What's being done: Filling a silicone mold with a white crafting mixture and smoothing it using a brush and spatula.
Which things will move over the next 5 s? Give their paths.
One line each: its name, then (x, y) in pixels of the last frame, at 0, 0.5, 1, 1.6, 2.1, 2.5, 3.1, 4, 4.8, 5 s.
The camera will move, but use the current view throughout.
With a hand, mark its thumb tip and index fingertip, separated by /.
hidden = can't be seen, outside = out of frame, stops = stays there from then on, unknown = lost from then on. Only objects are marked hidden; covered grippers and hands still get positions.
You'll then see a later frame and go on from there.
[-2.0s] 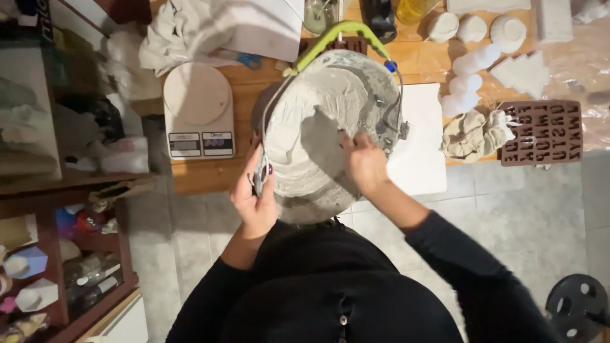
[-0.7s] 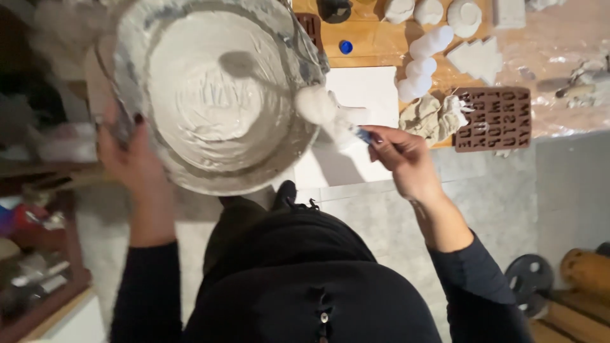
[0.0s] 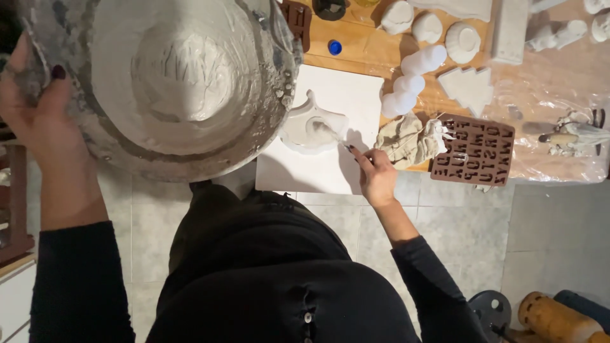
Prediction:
plaster-coated bucket with green handle: (172, 63) (178, 60) (187, 55) (183, 60) (178, 60) (179, 60) (178, 60) (176, 57) stops
spoon with blue handle: (341, 142) (340, 141) (339, 143) (339, 139) (339, 139) (341, 140) (339, 140) (319, 141) (311, 140) (309, 140)
left hand: (64, 78)/(37, 44) (71, 75)/(41, 45) (80, 61)/(47, 29) (80, 71)/(49, 38) (79, 68)/(54, 40) (75, 69)/(47, 37) (71, 62)/(42, 28) (71, 60)/(44, 27) (65, 61)/(34, 22) (66, 62)/(35, 27)
right hand: (364, 163)/(355, 149) (364, 163)/(355, 151) (358, 164)/(349, 149) (358, 160)/(351, 148) (357, 168)/(348, 152) (358, 165)/(351, 151) (356, 164)/(350, 149) (336, 169)/(327, 150) (320, 166)/(316, 147) (320, 166)/(316, 147)

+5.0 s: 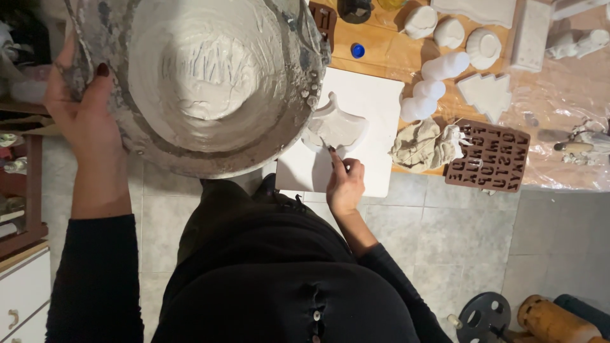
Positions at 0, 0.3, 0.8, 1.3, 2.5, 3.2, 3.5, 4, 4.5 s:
plaster-coated bucket with green handle: (204, 67) (204, 67) (203, 66) (198, 61) (208, 49) (217, 60) (215, 64) stops
spoon with blue handle: (328, 145) (329, 145) (342, 146) (352, 150) (342, 147) (354, 153) (349, 155) (341, 154) (341, 154)
left hand: (106, 71)/(79, 37) (104, 71)/(81, 38) (105, 70)/(82, 38) (108, 77)/(81, 42) (117, 68)/(93, 30) (126, 71)/(103, 37) (125, 80)/(103, 41) (130, 80)/(105, 46) (127, 78)/(102, 41)
right hand: (339, 170)/(335, 153) (338, 170)/(334, 152) (348, 172)/(347, 154) (352, 176)/(354, 160) (342, 171)/(347, 154) (362, 172)/(359, 161) (356, 176)/(354, 162) (351, 176)/(348, 161) (358, 176)/(354, 162)

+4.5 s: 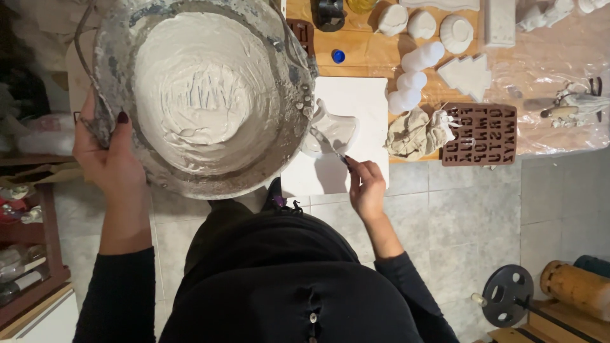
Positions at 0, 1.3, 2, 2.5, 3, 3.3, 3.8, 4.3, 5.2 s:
plaster-coated bucket with green handle: (205, 91) (207, 88) (207, 87) (206, 86) (206, 87) (206, 87) (209, 89) (209, 89) (218, 91)
spoon with blue handle: (336, 152) (387, 118) (341, 122) (340, 121) (355, 128) (374, 131) (374, 126) (365, 127) (391, 136)
right hand: (356, 170)/(350, 157) (424, 113)/(416, 113) (366, 114)/(358, 113) (365, 113)/(359, 112) (383, 122)/(378, 120) (400, 127)/(395, 124) (405, 120)/(403, 121) (376, 120)/(381, 118) (420, 127)/(420, 131)

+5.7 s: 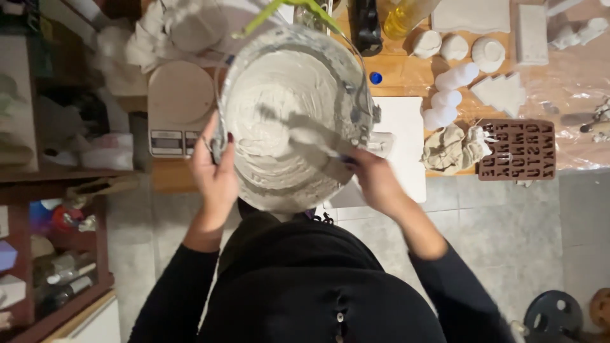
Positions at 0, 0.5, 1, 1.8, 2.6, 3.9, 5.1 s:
plaster-coated bucket with green handle: (294, 118) (306, 138) (305, 143) (305, 137) (256, 99) (269, 100) (239, 107)
spoon with blue handle: (334, 153) (307, 139) (311, 132) (285, 168) (393, 157) (430, 168) (279, 148)
ginkgo leaf silicone mold: (380, 145) (380, 145) (380, 145) (380, 145) (380, 145) (380, 145) (357, 160)
left hand: (229, 139)/(214, 115) (237, 152)/(228, 126) (242, 155)/(235, 128) (243, 158)/(235, 131) (182, 111)/(168, 84) (194, 96)/(184, 74) (313, 159)/(315, 152)
right hand: (352, 168)/(345, 155) (313, 154)/(307, 145) (324, 152)/(313, 134) (300, 177)/(295, 168) (414, 170)/(404, 162) (437, 183)/(436, 171) (404, 144)/(395, 141)

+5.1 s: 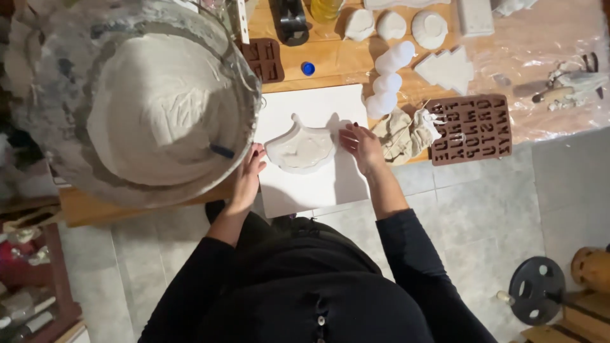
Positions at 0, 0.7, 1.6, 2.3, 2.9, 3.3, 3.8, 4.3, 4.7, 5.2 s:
left hand: (256, 153)/(261, 146) (260, 156)/(261, 146) (260, 157)/(262, 146) (265, 157)/(265, 147) (266, 159)/(267, 148) (267, 159)/(266, 147) (280, 129)/(280, 115) (270, 135)/(275, 137) (270, 140)/(272, 139) (271, 135)/(275, 132)
right hand: (355, 125)/(347, 123) (363, 120)/(355, 119) (360, 121)/(353, 118) (356, 127)/(348, 123) (363, 124)/(355, 123) (363, 129)/(352, 126) (356, 153)/(348, 151) (351, 167)/(344, 162) stops

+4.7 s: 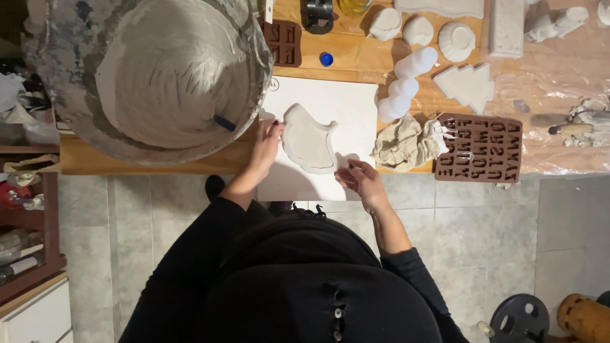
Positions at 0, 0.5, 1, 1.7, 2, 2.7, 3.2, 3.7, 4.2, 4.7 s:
ginkgo leaf silicone mold: (309, 141) (310, 140) (310, 139) (306, 140) (306, 140) (305, 143) (307, 144) (306, 146) (307, 145) (320, 154)
left hand: (278, 125)/(280, 124) (279, 119)/(284, 117) (267, 128)/(270, 126) (273, 142)/(278, 141) (274, 143)/(280, 142) (277, 144)/(281, 144) (277, 144)/(282, 145) (277, 145)/(283, 149) (270, 143)/(276, 144) (260, 150)/(265, 148)
right hand: (354, 167)/(348, 162) (353, 168)/(349, 162) (356, 166)/(354, 159) (350, 164)/(342, 156) (366, 142)/(358, 134) (357, 138)/(349, 135) (362, 141)/(356, 134) (364, 138)/(350, 135) (346, 150)/(345, 144) (340, 174)/(344, 167)

